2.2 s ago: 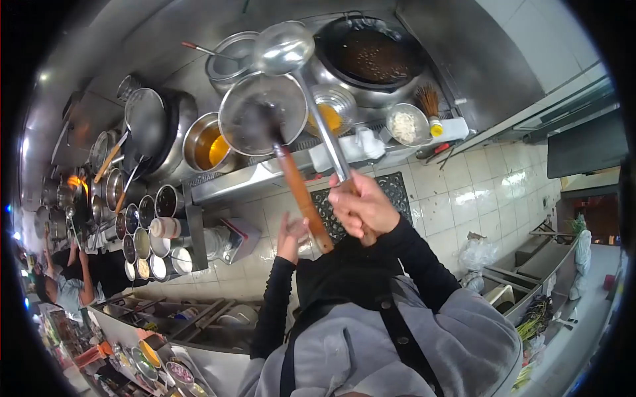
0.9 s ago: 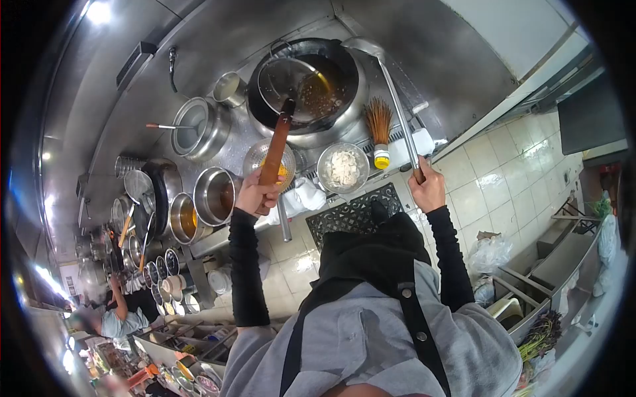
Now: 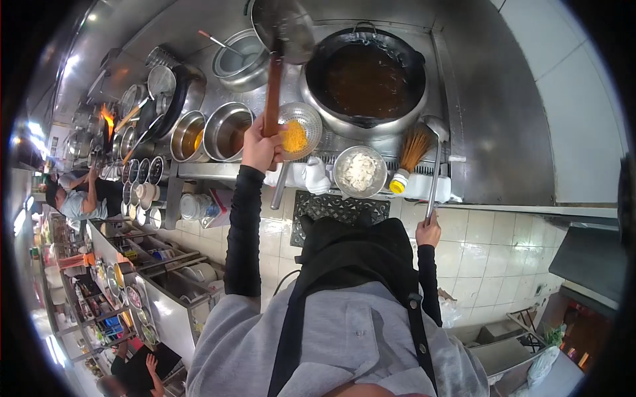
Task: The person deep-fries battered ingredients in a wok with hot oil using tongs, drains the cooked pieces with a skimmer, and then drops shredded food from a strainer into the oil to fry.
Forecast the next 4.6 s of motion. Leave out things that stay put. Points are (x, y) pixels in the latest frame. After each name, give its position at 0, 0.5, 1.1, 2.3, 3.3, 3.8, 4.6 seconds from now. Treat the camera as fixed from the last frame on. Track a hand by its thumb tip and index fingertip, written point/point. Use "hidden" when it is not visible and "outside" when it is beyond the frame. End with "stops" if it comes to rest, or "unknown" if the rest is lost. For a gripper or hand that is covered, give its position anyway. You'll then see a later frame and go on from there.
mesh strainer with wooden handle: (276, 58) (244, 93) (232, 169) (228, 164) (228, 164) (228, 164) (218, 166)
long steel ladle: (436, 171) (428, 175) (429, 176) (428, 179) (428, 179) (428, 176) (417, 164)
left hand: (280, 133)/(281, 115) (252, 159)/(246, 138) (254, 237)/(251, 227) (356, 233)/(363, 230) (344, 235)/(348, 231) (281, 209)/(287, 202) (226, 225)/(232, 217)
right hand: (424, 221)/(432, 209) (415, 221)/(424, 216) (412, 221)/(417, 219) (423, 231)/(421, 231) (419, 243)/(414, 247) (414, 221)/(416, 223) (376, 204)/(378, 211)

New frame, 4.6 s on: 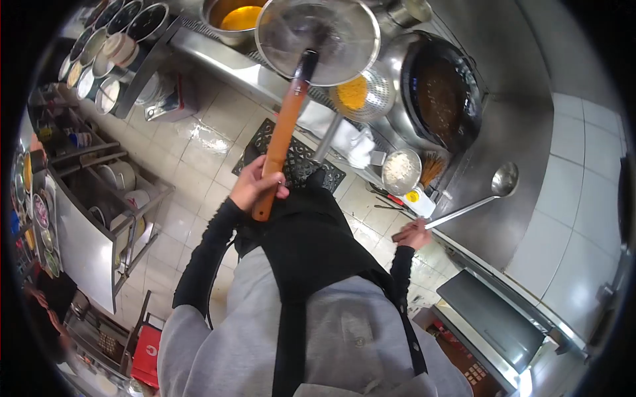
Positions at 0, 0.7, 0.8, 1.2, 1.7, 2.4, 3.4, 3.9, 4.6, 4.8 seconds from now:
mesh strainer with wooden handle: (301, 81) outside outside outside (228, 6) (298, 64) (301, 82) stops
long steel ladle: (463, 210) (364, 99) (349, 92) (334, 80) (340, 87) (467, 136) (476, 183) (476, 181) (465, 141) (470, 136)
left hand: (279, 174)/(279, 159) (197, 135)/(198, 104) (193, 135)/(195, 103) (192, 146)/(193, 112) (199, 147)/(197, 119) (285, 175)/(282, 157) (320, 175)/(334, 149) (392, 220)/(401, 216) (352, 213)/(362, 208) (343, 208)/(353, 204)
right hand: (422, 218)/(421, 224) (358, 170)/(364, 148) (346, 152)/(348, 135) (337, 109)/(339, 116) (368, 123)/(349, 119) (476, 167)/(469, 165) (461, 222)/(471, 213) (464, 212)/(466, 204) (475, 160)/(472, 158) (483, 161)/(477, 157)

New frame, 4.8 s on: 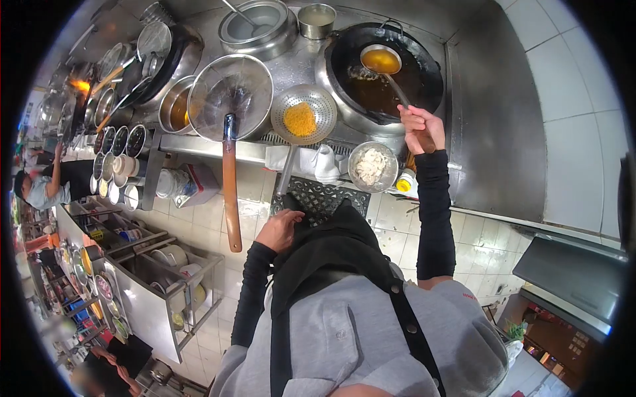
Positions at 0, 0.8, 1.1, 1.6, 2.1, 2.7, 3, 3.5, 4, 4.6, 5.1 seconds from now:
long steel ladle: (399, 92) (270, 97) (274, 102) (423, 114) (417, 119) (420, 118) (417, 113) (342, 101) (271, 110) (432, 98) (428, 96)
perforated steel skimmer: (300, 129) (300, 129) (300, 129) (300, 129) (300, 129) (300, 129) (300, 129) (300, 129) (301, 126) (312, 125) (237, 23)
pile of shredded yellow food: (299, 119) (299, 119) (299, 119) (299, 119) (299, 119) (299, 119) (299, 119) (299, 119) (299, 119) (310, 120) (234, 23)
left hand: (293, 223)/(301, 216) (289, 222)/(297, 217) (291, 218)/(298, 214) (199, 205)/(201, 184) (334, 348)/(368, 359) (321, 347)/(349, 362) (300, 350)/(327, 363) (202, 227)/(202, 226) (297, 179)/(295, 183) (297, 180)/(292, 187) (216, 34)/(213, 40)
right hand: (412, 106)/(403, 106) (290, 118)/(287, 120) (307, 139)/(302, 113) (418, 142)/(419, 145) (414, 132)/(413, 137) (421, 139)/(416, 137) (422, 139)/(415, 135) (373, 137)/(355, 131) (312, 156)/(304, 130) (430, 153)/(438, 130) (423, 158)/(432, 137)

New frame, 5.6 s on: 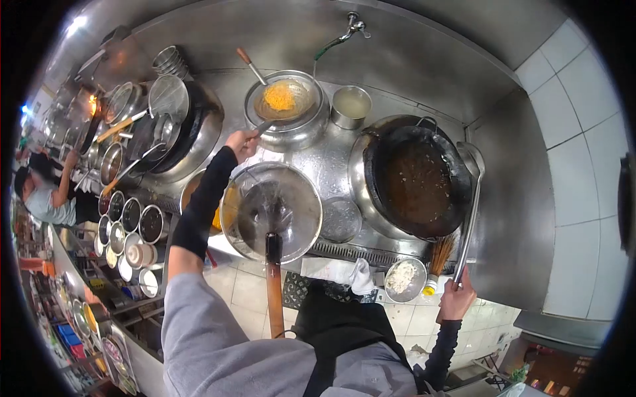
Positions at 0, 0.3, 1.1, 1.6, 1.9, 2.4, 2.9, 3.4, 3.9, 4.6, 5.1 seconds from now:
long steel ladle: (471, 220) (468, 215) (476, 243) (481, 261) (478, 267) (472, 272) (472, 267) (479, 258) (481, 247) (484, 252) (483, 257)
perforated steel skimmer: (279, 109) (283, 105) (338, 141) (401, 263) (362, 249) (352, 258) (392, 276) (380, 244) (385, 222) (382, 262) (375, 254)
pile of shredded yellow food: (279, 97) (285, 96) (340, 122) (403, 244) (363, 238) (352, 250) (393, 280) (390, 252) (403, 233) (408, 228) (396, 256)
left hand: (257, 129)/(258, 135) (263, 125)/(261, 127) (323, 200)/(330, 207) (389, 322)/(394, 321) (358, 295)/(360, 296) (360, 294)/(358, 297) (399, 338)/(395, 342) (396, 312)/(392, 320) (405, 308)/(402, 312) (398, 325)/(395, 332) (379, 312)/(379, 318)
right hand: (453, 284)/(464, 266) (452, 279)/(465, 260) (466, 294)/(475, 279) (472, 302)/(480, 286) (470, 308)/(478, 291) (463, 312)/(469, 296) (464, 304)/(469, 288) (469, 300)/(474, 283) (467, 296)/(473, 282) (469, 299)/(477, 284) (469, 302)/(476, 286)

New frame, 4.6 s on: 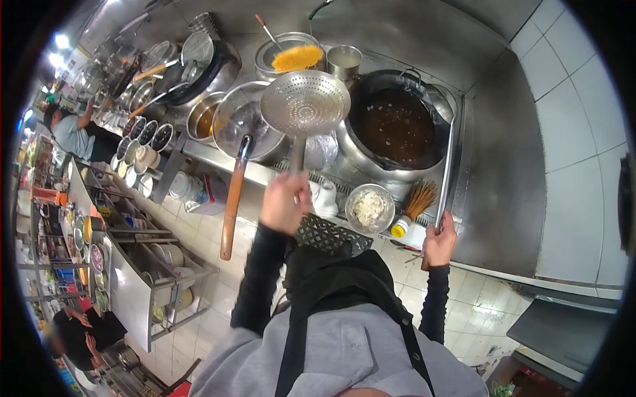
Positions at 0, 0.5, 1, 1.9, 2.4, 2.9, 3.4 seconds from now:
long steel ladle: (446, 169) (444, 172) (445, 175) (437, 169) (453, 186) (455, 169) (479, 191)
perforated steel skimmer: (303, 117) (306, 123) (303, 120) (342, 104) (393, 105) (395, 68) (340, 82)
pile of shredded yellow food: (297, 58) (305, 98) (298, 68) (348, 99) (408, 115) (414, 130) (414, 130)
left hand: (307, 176)/(304, 185) (297, 169)/(295, 172) (301, 167)/(298, 170) (327, 144)/(322, 146) (367, 135)/(362, 132) (363, 126)/(358, 96) (320, 146)/(315, 136)
right hand: (432, 226)/(442, 209) (429, 227)/(440, 210) (430, 228)/(439, 211) (428, 220)/(433, 204) (439, 229)/(443, 215) (439, 217)/(449, 202) (457, 244)/(468, 227)

